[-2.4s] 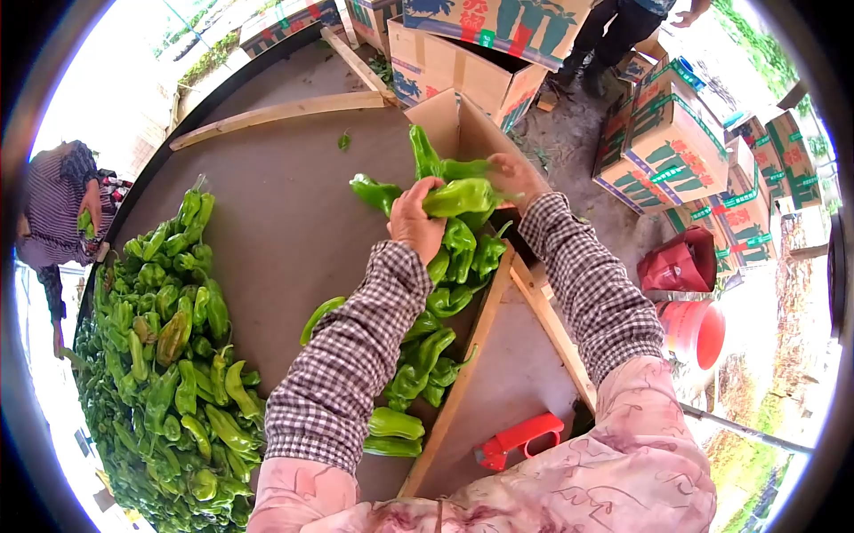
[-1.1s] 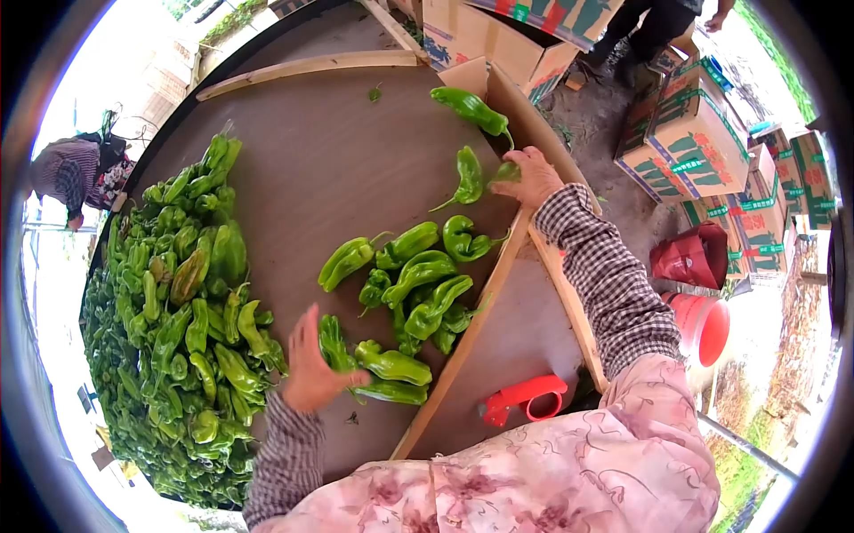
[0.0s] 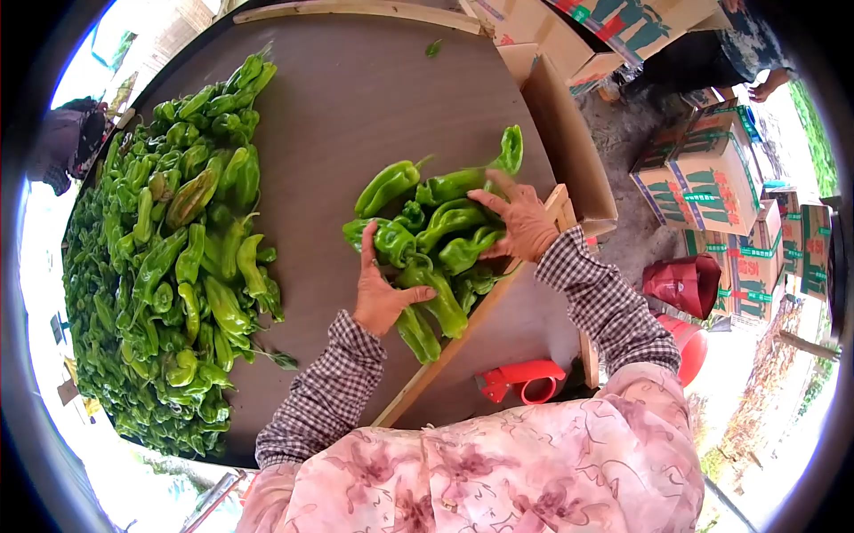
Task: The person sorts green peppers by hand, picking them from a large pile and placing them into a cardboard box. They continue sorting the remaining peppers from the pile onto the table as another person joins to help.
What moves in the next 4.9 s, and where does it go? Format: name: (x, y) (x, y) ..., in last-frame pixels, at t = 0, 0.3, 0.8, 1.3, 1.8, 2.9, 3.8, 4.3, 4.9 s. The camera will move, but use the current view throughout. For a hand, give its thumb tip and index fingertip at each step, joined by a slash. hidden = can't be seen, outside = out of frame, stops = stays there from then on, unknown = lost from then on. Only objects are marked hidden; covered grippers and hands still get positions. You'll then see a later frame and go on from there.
bunch of large green peppers: (438, 240) (460, 206) (493, 164) (516, 148) (509, 113) (463, 96) hidden hidden hidden
left hand: (437, 293)/(377, 221) (465, 258)/(413, 185) (513, 189)/(465, 128) (530, 156)/(485, 100) (547, 118)/(492, 83) (445, 102)/(430, 98) (477, 146)/(459, 106) (221, 202)/(220, 195) (259, 346)/(240, 336)
right hand: (489, 254)/(472, 196) (514, 215)/(499, 170) (548, 144)/(556, 128) (545, 180)/(566, 124) (524, 184)/(545, 124) (491, 138)/(496, 99) (579, 181)/(589, 166) (452, 291)/(452, 263) (310, 241)/(309, 220)

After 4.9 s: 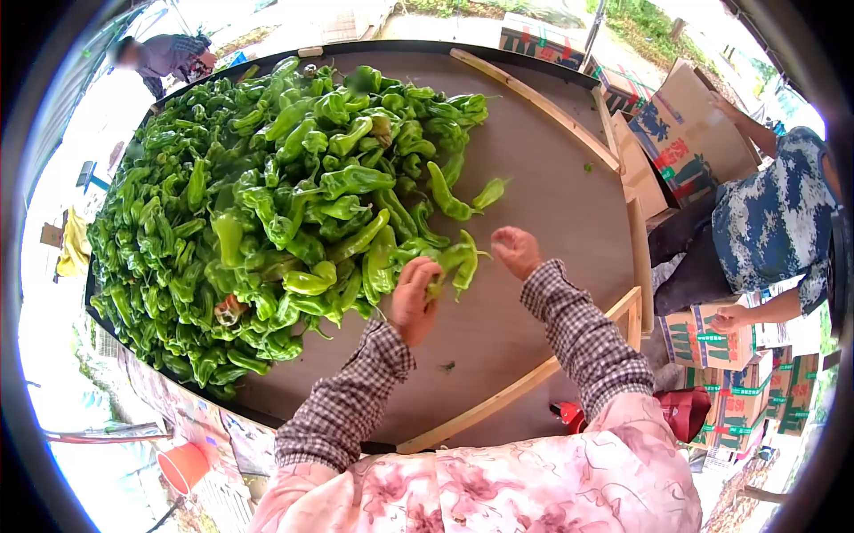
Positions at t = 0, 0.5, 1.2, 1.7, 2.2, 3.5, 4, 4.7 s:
brown-streaked green pepper: hidden (389, 321) (414, 323) (302, 436) (276, 436) hidden hidden hidden
small blemished pale pepper: (382, 129) (379, 125) (451, 207) (300, 396) (262, 437) hidden hidden hidden
bunch of small green peppers: hidden hidden hidden hidden hidden (451, 298) (436, 313) (415, 353)
left hand: (438, 294)/(446, 274) (387, 318)/(382, 311) (408, 286)/(418, 276) (282, 403)/(297, 377) (250, 439)/(255, 435) (439, 342)/(439, 327) (443, 327)/(439, 318) (408, 365)/(403, 336)
right hand: (493, 246)/(494, 233) (389, 145)/(377, 104) (445, 220)/(443, 203) (429, 337)/(423, 294) (421, 361)/(417, 332) (489, 317)/(493, 285) (451, 383)/(441, 351) (463, 365)/(466, 336)

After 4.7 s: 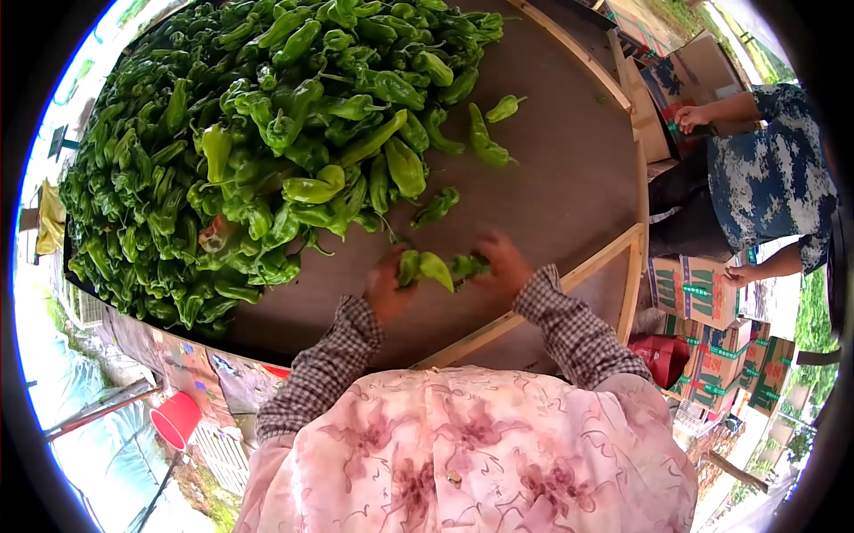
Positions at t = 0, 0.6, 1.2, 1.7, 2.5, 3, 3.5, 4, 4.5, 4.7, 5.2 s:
bunch of small green peppers: (426, 269) (433, 272) (388, 270) (391, 254) (357, 276) stops
small light green pepper: (503, 108) (503, 108) (574, 129) (573, 131) (573, 131) hidden hidden hidden hidden hidden hidden
slender bent green pepper: (486, 140) (481, 134) (555, 143) (569, 156) (569, 156) (569, 156) hidden hidden hidden hidden hidden
plump green pepper: hidden (460, 85) (460, 85) (460, 85) (440, 79) (519, 139) (586, 160) hidden hidden hidden hidden
curved green pepper: (440, 133) (440, 133) (440, 133) (446, 142) (445, 137) (445, 137) (455, 154) (546, 181) (620, 212) stops
handful of crinkled green peppers: hidden hidden hidden hidden hidden hidden hidden hidden (473, 89) (405, 96) (538, 132)
left hand: (418, 282)/(412, 250) (413, 294)/(413, 267) (379, 292)/(370, 269) (398, 281)/(386, 247) (373, 299)/(353, 262) (370, 302)/(355, 266) (371, 306)/(354, 267) stops
right hand: (475, 283)/(478, 252) (482, 176)/(493, 152) (538, 155)/(550, 126) (474, 164)/(473, 153) (455, 107)/(462, 87) (522, 147)/(530, 118) (479, 167)/(469, 141) (477, 100)/(465, 77) (460, 99)/(465, 83) (397, 103)/(404, 80) (520, 134)/(537, 115)

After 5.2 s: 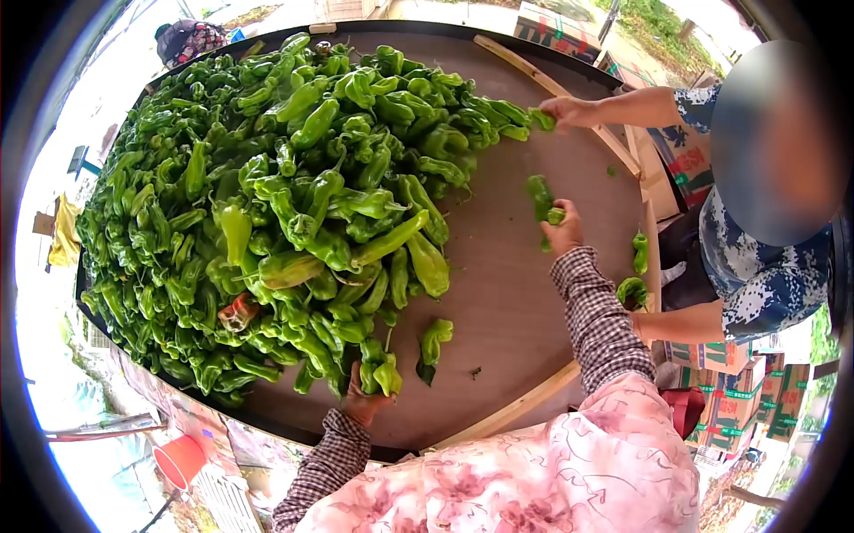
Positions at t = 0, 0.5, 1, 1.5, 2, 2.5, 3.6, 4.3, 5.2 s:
bunch of small green peppers: (379, 372) (378, 372) (378, 372) (378, 373) (378, 372) (378, 373) (274, 453) hidden hidden
handful of crinkled green peppers: (554, 217) (526, 215) (495, 212) (516, 239) (550, 238) (553, 246) (410, 395) (440, 344) (454, 304)
left hand: (393, 398)/(373, 357) (393, 396)/(373, 358) (394, 398)/(374, 358) (394, 398)/(373, 356) (394, 397)/(376, 359) (392, 397)/(375, 358) (279, 457)/(279, 444) (361, 416)/(353, 404) (399, 358)/(404, 329)
right hand: (536, 220)/(552, 199) (445, 191)/(457, 165) (491, 226)/(495, 199) (526, 251)/(518, 226) (551, 235)/(552, 232) (563, 249)/(556, 235) (423, 408)/(415, 393) (453, 347)/(441, 324) (431, 313)/(441, 296)

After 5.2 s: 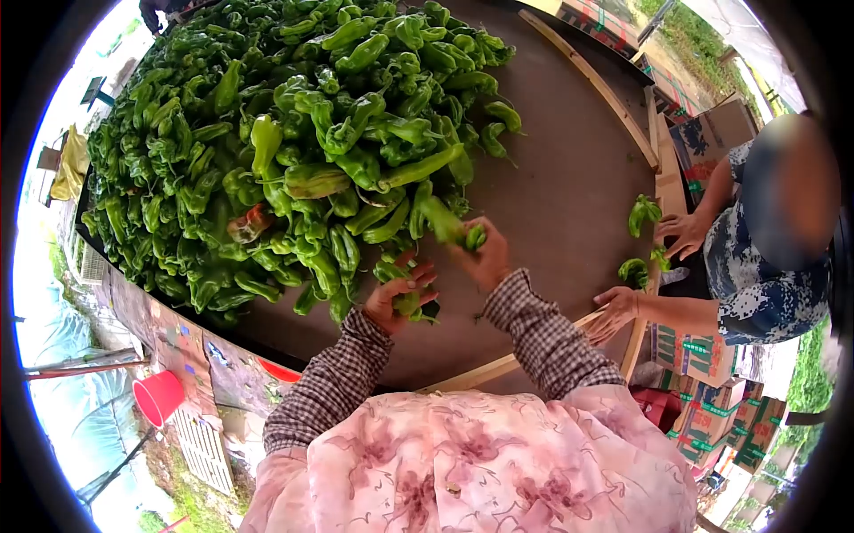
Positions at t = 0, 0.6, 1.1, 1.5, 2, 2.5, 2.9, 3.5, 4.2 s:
handful of crinkled green peppers: (474, 237) (436, 202) (456, 305) (494, 224) (494, 240) (465, 281) (525, 230) (581, 220) (581, 220)
bunch of long light green peppers: (400, 282) (386, 289) (373, 287) (242, 388) hidden hidden hidden hidden hidden
short dark green pepper: hidden hidden hidden hidden hidden hidden hidden (454, 207) (479, 238)
left hand: (412, 283)/(419, 258) (376, 300)/(398, 275) (337, 301)/(367, 262) (215, 412)/(222, 367) (244, 359)/(241, 363) (387, 334)/(382, 314) (386, 251)/(384, 218) (398, 279)/(363, 242) (395, 314)/(388, 268)
right hand: (447, 246)/(459, 233) (441, 176)/(443, 167) (443, 308)/(434, 297) (494, 215)/(514, 204) (498, 233)/(513, 212) (488, 271)/(485, 236) (523, 221)/(529, 200) (492, 215)/(493, 186) (464, 240)/(484, 215)

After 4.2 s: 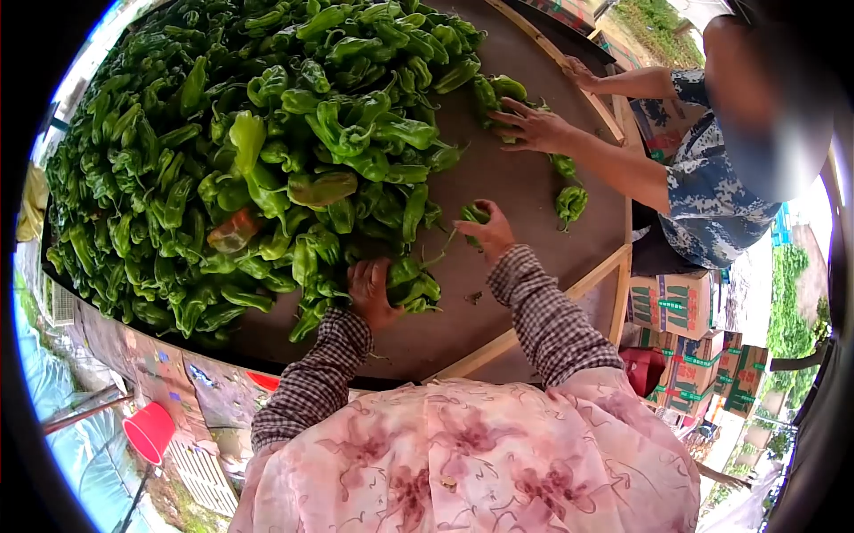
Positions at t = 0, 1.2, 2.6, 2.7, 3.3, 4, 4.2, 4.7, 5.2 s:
short dark green pepper: (474, 220) (459, 185) (488, 240) (509, 238) hidden hidden hidden hidden hidden
broad long-stemmed green pepper: hidden (394, 153) (396, 305) (390, 311) hidden hidden hidden hidden hidden
tapered green pepper: hidden (507, 294) (507, 294) (507, 294) (507, 294) (506, 290) (508, 294) (514, 276) (464, 242)
small smooth green pepper: hidden hidden (454, 307) (454, 307) (425, 281) (416, 272) (416, 271) (416, 279) (421, 297)
left hand: (397, 305)/(387, 259) (399, 304)/(384, 257) (416, 344)/(402, 294) (407, 348)/(398, 307) (442, 315)/(414, 277) (449, 305)/(436, 280) (451, 310)/(440, 287) (435, 321)/(431, 301) (423, 318)/(398, 289)
right hand: (460, 224)/(474, 198) (471, 204)/(468, 168) (499, 250)/(498, 228) (506, 250)/(508, 231) (465, 311)/(459, 294) (499, 273)/(505, 259) (493, 276)/(491, 265) (492, 263)/(493, 243) (445, 242)/(441, 200)

